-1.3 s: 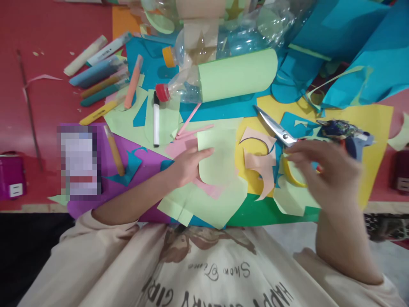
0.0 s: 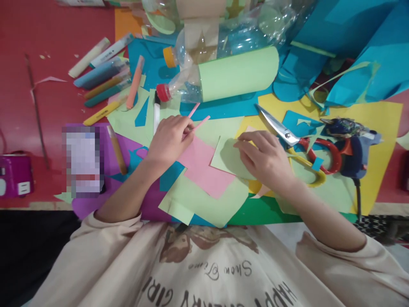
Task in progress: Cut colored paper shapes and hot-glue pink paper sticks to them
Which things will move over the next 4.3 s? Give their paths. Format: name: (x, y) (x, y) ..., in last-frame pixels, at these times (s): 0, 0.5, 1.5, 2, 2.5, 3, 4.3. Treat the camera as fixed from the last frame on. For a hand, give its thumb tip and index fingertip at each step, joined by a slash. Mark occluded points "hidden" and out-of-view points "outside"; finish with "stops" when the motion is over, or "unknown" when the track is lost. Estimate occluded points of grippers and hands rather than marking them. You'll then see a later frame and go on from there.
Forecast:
rounded light green paper shape: (235, 159) (231, 149) (230, 153) stops
pink paper stick: (198, 125) (215, 130) (216, 147) (214, 147) (214, 147) (214, 147) (217, 139)
left hand: (192, 133)/(195, 134) (211, 139)/(211, 132) (200, 129)/(206, 130) (202, 130)/(207, 130) (204, 132)/(209, 130) (204, 132)/(209, 130) (215, 156)/(221, 151)
right hand: (242, 149)/(232, 150) (223, 160)/(221, 142) (210, 166)/(216, 130) (211, 164)/(216, 130) (211, 164)/(214, 129) (211, 163)/(214, 131) (216, 160)/(214, 136)

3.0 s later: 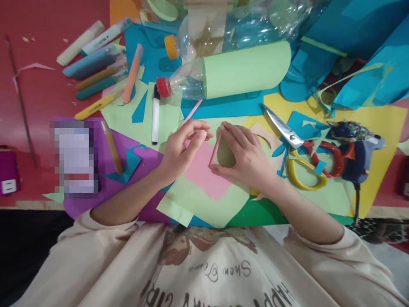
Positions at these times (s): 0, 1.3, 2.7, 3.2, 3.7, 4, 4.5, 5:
rounded light green paper shape: (229, 153) (233, 153) (239, 158) (243, 154) (219, 164) (218, 169) (218, 170) (218, 166)
pink paper stick: (215, 148) (219, 138) (220, 148) (227, 140) (225, 139) (226, 146) (225, 148) (224, 141)
left hand: (207, 132)/(212, 129) (217, 156)/(223, 151) (209, 143)/(218, 138) (211, 143)/(217, 136) (216, 143)/(208, 144) (218, 152)/(218, 147) (218, 153)/(221, 146) (215, 145)/(215, 139)
right hand: (212, 164)/(216, 130) (218, 161)/(216, 136) (244, 142)/(246, 143) (244, 145)/(253, 151) (226, 155)/(234, 151) (229, 149)/(232, 149) (229, 151)/(230, 151) (237, 143)/(242, 144)

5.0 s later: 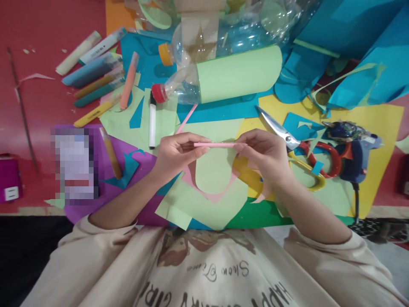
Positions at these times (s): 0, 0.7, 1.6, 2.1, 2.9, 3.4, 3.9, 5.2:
blue hot glue gun: (355, 145) (355, 145) (355, 145) (355, 145) (355, 145) (355, 145) (355, 145) (363, 159)
rounded light green paper shape: (214, 170) (230, 158) (234, 151) (219, 146) (227, 131) stops
rounded light green paper shape: (162, 119) hidden (164, 110) (173, 130) (209, 156) (241, 162) (231, 156) (229, 162)
pink paper stick: (219, 145) (236, 127) (228, 123) (221, 116) (230, 117) stops
pink paper stick: (186, 119) (188, 116) (168, 112) (174, 111) (196, 125) (165, 114) (180, 125) (175, 130)
left hand: (211, 149)/(211, 143) (181, 123)/(181, 118) (158, 123)/(165, 102) (175, 126)/(162, 108) (196, 140)/(190, 122) (159, 127)/(164, 113) (173, 131)/(175, 121) (226, 191)/(231, 172)
right hand: (233, 146)/(238, 147) (247, 131)/(252, 125) (241, 132)/(232, 119) (224, 116)/(223, 125) (219, 140)/(230, 156) (250, 155)/(265, 163) (226, 175)/(223, 163) (331, 168)/(336, 164)

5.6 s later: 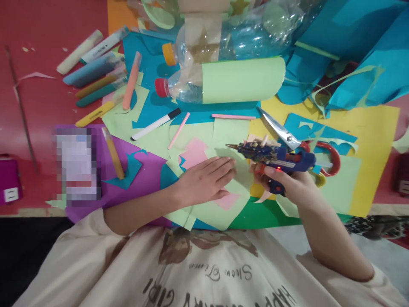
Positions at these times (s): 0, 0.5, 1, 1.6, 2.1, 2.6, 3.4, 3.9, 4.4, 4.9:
blue hot glue gun: (278, 159) (249, 157) (246, 158) (248, 159) (256, 157) (270, 154) (273, 155) (250, 161) (266, 157) (347, 151)
left hand: (228, 191)/(234, 170) (227, 197)/(233, 172) (228, 199)/(234, 177) (227, 197)/(233, 178) (226, 197)/(232, 178) (226, 196)/(232, 176) stops
right hand: (260, 168)/(258, 174) (235, 165)/(238, 168) (235, 165)/(237, 169) (236, 166)/(239, 167) (241, 164)/(242, 164) (253, 160)/(258, 163) (256, 161)/(259, 166) (238, 169)/(239, 171) (250, 164)/(253, 169) (306, 154)/(308, 164)

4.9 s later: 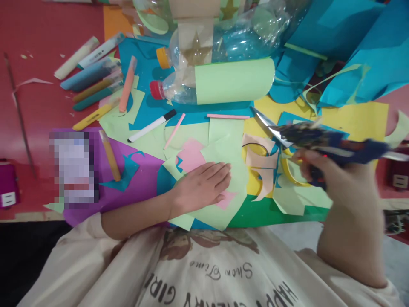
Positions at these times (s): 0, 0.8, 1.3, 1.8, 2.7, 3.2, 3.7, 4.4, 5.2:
blue hot glue gun: (336, 147) (360, 145) stops
rounded light green paper shape: (230, 161) (225, 174) (224, 165) (225, 173) stops
pink paper stick: (174, 131) (174, 131) (179, 126) (222, 144) (221, 148) stops
left hand: (222, 192)/(229, 177) (208, 167)/(207, 166) (169, 132)/(170, 136) (218, 149)/(211, 148) (203, 151)/(201, 151) (201, 152)/(199, 154) stops

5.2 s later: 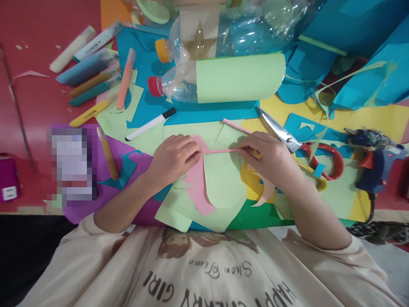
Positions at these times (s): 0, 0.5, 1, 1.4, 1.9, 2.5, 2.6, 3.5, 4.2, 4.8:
rounded light green paper shape: (224, 178) (218, 173) (210, 174) (210, 174) (210, 174) (216, 171) (216, 171) (209, 176) stops
pink paper stick: (222, 151) (221, 146) (214, 148) (210, 148) (211, 149) (215, 144) (215, 144) (210, 149) stops
left hand: (200, 152)/(197, 156) (198, 148)/(196, 148) (212, 157)/(212, 130) (211, 153)/(213, 145) (212, 153)/(215, 146) (208, 148)/(211, 141) (207, 148)/(211, 141) (209, 150)/(211, 146) stops
right hand: (239, 148)/(236, 153) (239, 148)/(236, 139) (217, 149)/(217, 149) (216, 151)/(216, 149) (217, 153)/(217, 151) (223, 147)/(220, 143) (223, 146)/(221, 144) (214, 158)/(214, 142) (219, 147)/(223, 154) (227, 141)/(222, 152)

